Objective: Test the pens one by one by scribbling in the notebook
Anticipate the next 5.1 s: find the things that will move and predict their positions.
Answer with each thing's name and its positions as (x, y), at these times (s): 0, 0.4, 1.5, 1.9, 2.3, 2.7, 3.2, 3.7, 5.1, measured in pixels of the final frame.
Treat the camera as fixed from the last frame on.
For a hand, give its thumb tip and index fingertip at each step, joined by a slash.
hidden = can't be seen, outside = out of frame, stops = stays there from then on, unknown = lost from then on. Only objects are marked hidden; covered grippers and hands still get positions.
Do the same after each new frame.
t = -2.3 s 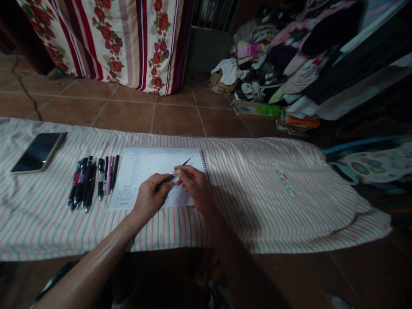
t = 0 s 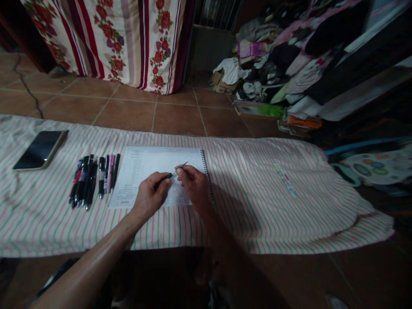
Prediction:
black pen grip section: hidden hidden hidden hidden hidden hidden hidden (188, 181) (197, 167)
right hand: (178, 170)/(175, 169) (182, 168)/(179, 168) (179, 169)/(175, 171) (176, 171)/(173, 171) (176, 171)/(173, 171) (177, 171)/(175, 172) (176, 171)/(175, 173) (188, 169)/(186, 166) (198, 164)/(197, 164)

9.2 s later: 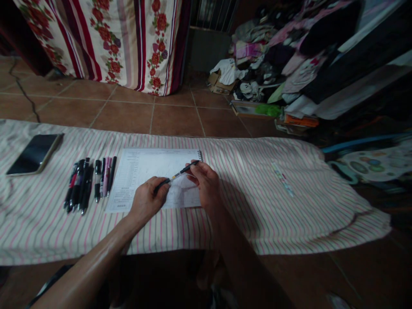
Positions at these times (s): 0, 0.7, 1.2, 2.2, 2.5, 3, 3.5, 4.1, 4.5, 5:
black pen grip section: (188, 167) (188, 167) (185, 169) (180, 171) (180, 171) (181, 171) (180, 172) (181, 177) (180, 176) (177, 182)
left hand: (167, 185)/(169, 183) (167, 185)/(169, 183) (167, 185)/(170, 183) (167, 185)/(170, 183) (166, 185)/(170, 183) (167, 185)/(170, 184) (165, 185)/(169, 183) (165, 187)/(169, 184) (164, 187)/(168, 185) (159, 191)/(163, 188)
right hand: (191, 165)/(192, 162) (191, 165)/(192, 161) (188, 166)/(189, 163) (178, 171)/(181, 169) (178, 171)/(181, 169) (177, 171)/(180, 169) (174, 174)/(178, 171) (172, 174)/(178, 179) (172, 176)/(175, 177) (170, 185)/(171, 184)

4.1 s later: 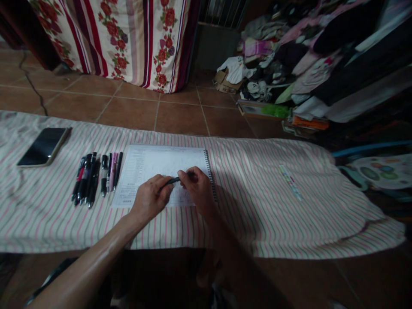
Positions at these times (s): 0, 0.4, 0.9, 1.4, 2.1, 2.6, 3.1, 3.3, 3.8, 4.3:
right hand: (179, 172)/(184, 178) (178, 174)/(181, 175) (177, 183)/(177, 182) (178, 177)/(180, 181) (183, 179)/(182, 182) stops

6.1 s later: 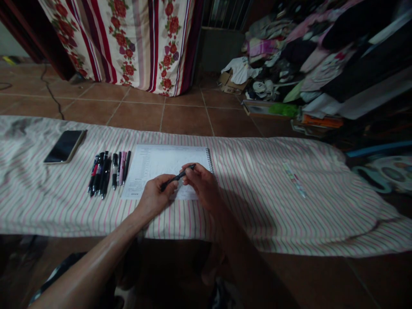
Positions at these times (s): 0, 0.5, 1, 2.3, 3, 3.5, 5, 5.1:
left hand: (178, 183)/(180, 181) (178, 184)/(180, 183) (178, 185)/(181, 172) stops

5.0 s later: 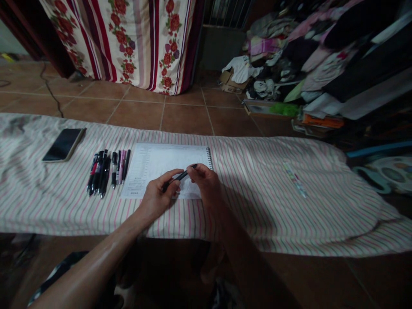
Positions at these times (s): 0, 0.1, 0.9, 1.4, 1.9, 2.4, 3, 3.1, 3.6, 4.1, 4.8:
left hand: (181, 182)/(183, 172) (181, 182)/(184, 172) (181, 181)/(183, 174) (180, 181)/(182, 175) (181, 181)/(181, 178) (181, 182)/(180, 179) (182, 181)/(182, 180) stops
right hand: (188, 168)/(188, 172) (187, 168)/(189, 174) (191, 166)/(188, 170) (189, 168)/(186, 168) (190, 168)/(186, 165) (190, 169)/(186, 165) (190, 169)/(186, 165) (189, 170)/(185, 165) (190, 170)/(186, 166) (189, 168)/(185, 168) (191, 170)/(195, 154)

